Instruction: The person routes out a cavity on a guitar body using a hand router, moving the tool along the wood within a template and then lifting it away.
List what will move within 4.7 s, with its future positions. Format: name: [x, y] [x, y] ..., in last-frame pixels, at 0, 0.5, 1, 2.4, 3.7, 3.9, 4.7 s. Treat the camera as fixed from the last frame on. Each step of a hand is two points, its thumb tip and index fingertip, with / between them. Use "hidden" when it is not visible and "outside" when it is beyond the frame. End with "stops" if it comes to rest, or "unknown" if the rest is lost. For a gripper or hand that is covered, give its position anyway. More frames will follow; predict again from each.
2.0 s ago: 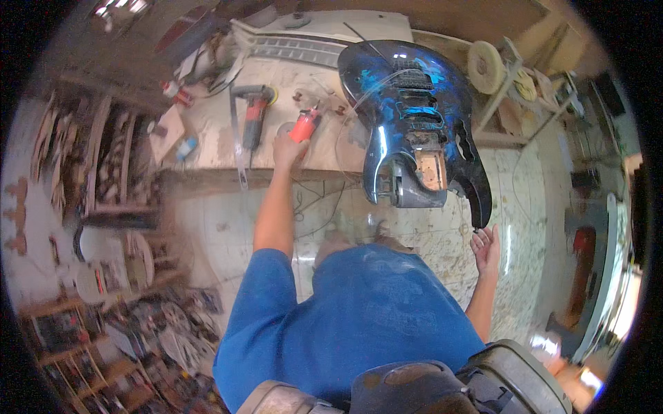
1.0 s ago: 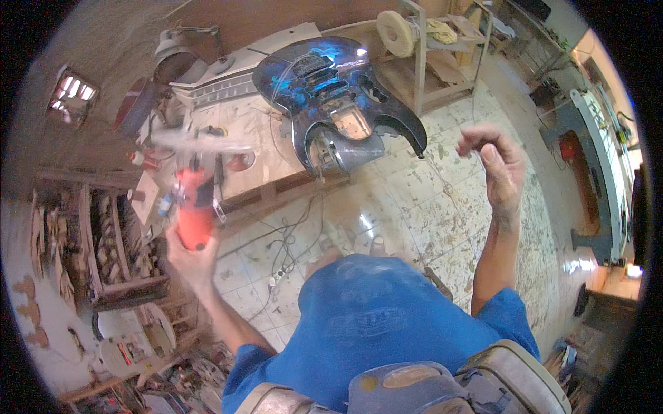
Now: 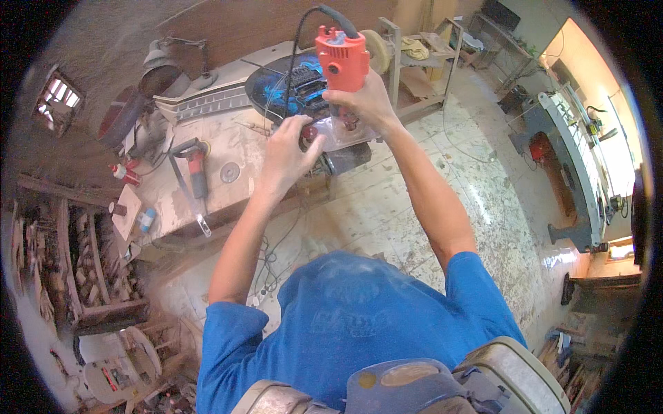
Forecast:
left hand: [320, 138]/[309, 121] [327, 147]/[320, 125] [322, 49]/[318, 27] [334, 147]/[317, 117] [338, 153]/[320, 122] [338, 153]/[320, 122] [365, 133]/[326, 97]

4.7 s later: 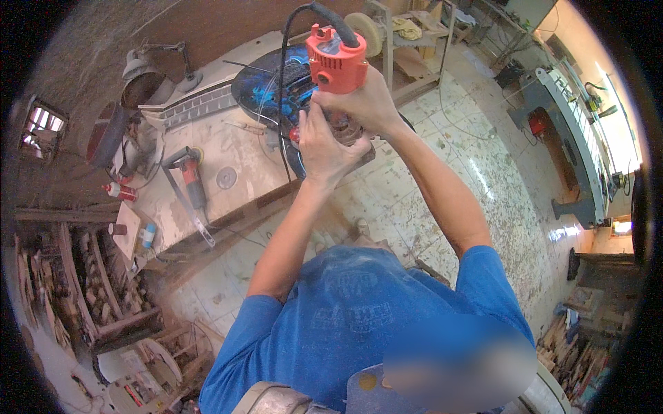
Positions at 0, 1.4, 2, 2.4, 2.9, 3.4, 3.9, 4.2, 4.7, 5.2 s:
orange hand router with clear base: [338, 75] [332, 73] [341, 78] [342, 80] [353, 83] [348, 75] [354, 72] [360, 82] [349, 71] [374, 89]
left hand: [367, 132]/[322, 96] [321, 88]/[301, 46] [318, 31]/[315, 19] [327, 154]/[317, 116] [329, 161]/[323, 123] [327, 154]/[317, 122] [330, 152]/[319, 121] [330, 160]/[321, 127] [328, 149]/[315, 121] [334, 163]/[327, 126]
right hand: [318, 95]/[326, 75] [317, 94]/[324, 58] [323, 99]/[328, 75] [322, 98]/[330, 78] [327, 104]/[336, 78] [321, 99]/[333, 66] [328, 94]/[338, 68] [332, 103]/[345, 75] [324, 90]/[333, 72] [340, 107]/[351, 84]

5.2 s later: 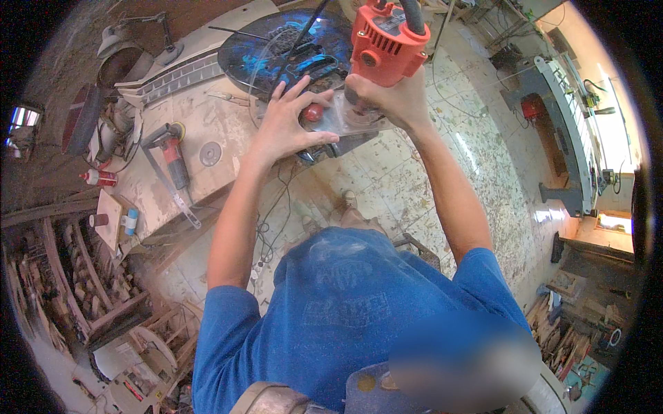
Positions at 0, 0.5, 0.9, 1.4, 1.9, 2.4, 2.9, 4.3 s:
orange hand router with clear base: [383, 62] [368, 44] [361, 43] [381, 59] [365, 42] [354, 40] [359, 36] [393, 64]
left hand: [332, 139]/[326, 99] [330, 122]/[317, 91] [328, 123]/[317, 90] [332, 136]/[326, 99] [329, 120]/[316, 89] [325, 118]/[310, 87] [329, 118]/[314, 86] [339, 141]/[335, 96]
right hand: [348, 80]/[359, 56] [337, 61]/[346, 39] [333, 61]/[345, 40] [344, 80]/[363, 41] [333, 59]/[345, 39] [325, 58]/[336, 38] [331, 56]/[338, 32] [358, 80]/[373, 60]

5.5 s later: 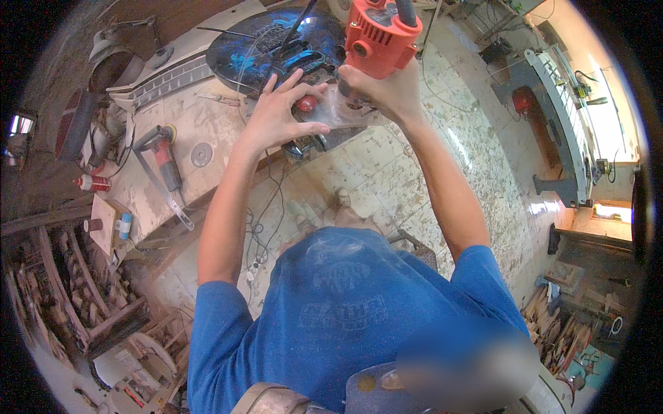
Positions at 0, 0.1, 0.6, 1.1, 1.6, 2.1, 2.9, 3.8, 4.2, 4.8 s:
orange hand router with clear base: [377, 55] [382, 57] [365, 43] [355, 33] [351, 30] [373, 43] [388, 57] [364, 34] [359, 29] [369, 36]
left hand: [326, 132]/[324, 90] [327, 132]/[326, 90] [319, 120]/[314, 87] [312, 110]/[308, 76] [312, 108]/[308, 72] [320, 124]/[319, 86] [323, 135]/[326, 94] [315, 109]/[303, 56] [307, 108]/[303, 59] [303, 110]/[312, 76]
right hand: [340, 74]/[357, 42] [342, 75]/[359, 44] [332, 59]/[344, 45] [324, 48]/[336, 33] [322, 46]/[336, 30] [337, 62]/[352, 40] [347, 74]/[363, 52] [326, 54]/[342, 30] [328, 47]/[339, 32] [338, 54]/[349, 37]

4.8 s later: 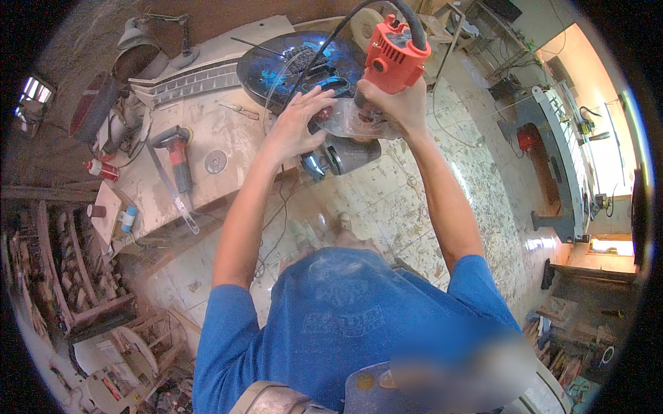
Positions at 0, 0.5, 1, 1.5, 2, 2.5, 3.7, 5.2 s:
orange hand router with clear base: [392, 69] [393, 70] [383, 59] [380, 54] [366, 56] [356, 58] [365, 68] [364, 78]
left hand: [322, 132]/[334, 101] [333, 126]/[332, 91] [337, 139]/[323, 78] [334, 133]/[319, 77] [325, 123]/[307, 90] [307, 122]/[293, 98] [305, 125]/[294, 108] [307, 131]/[298, 115]
right hand: [362, 84]/[373, 69] [362, 84]/[375, 69] [353, 73]/[365, 58] [351, 69]/[365, 54] [338, 71]/[355, 54] [326, 75]/[344, 57] [333, 87]/[351, 69] [331, 99]/[352, 65]

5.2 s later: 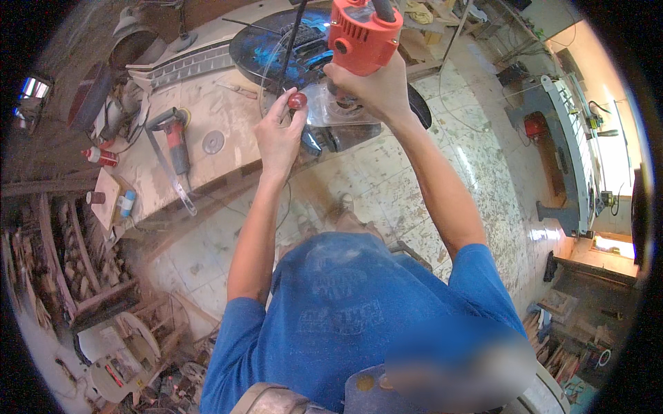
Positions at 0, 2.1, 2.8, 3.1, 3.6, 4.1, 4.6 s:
orange hand router with clear base: [362, 52] [375, 52] [356, 36] [368, 45] [363, 49] [362, 35] [355, 38]
left hand: [303, 108]/[294, 91] [312, 108]/[302, 94] [302, 96]/[290, 82] [310, 101]/[298, 87] [307, 106]/[296, 91] [310, 94]/[297, 82] [303, 95]/[292, 82]
right hand: [325, 73]/[348, 39] [338, 71]/[351, 51] [326, 56]/[336, 38] [335, 61]/[348, 39] [328, 68]/[346, 36] [334, 53]/[342, 32] [327, 56]/[338, 36]

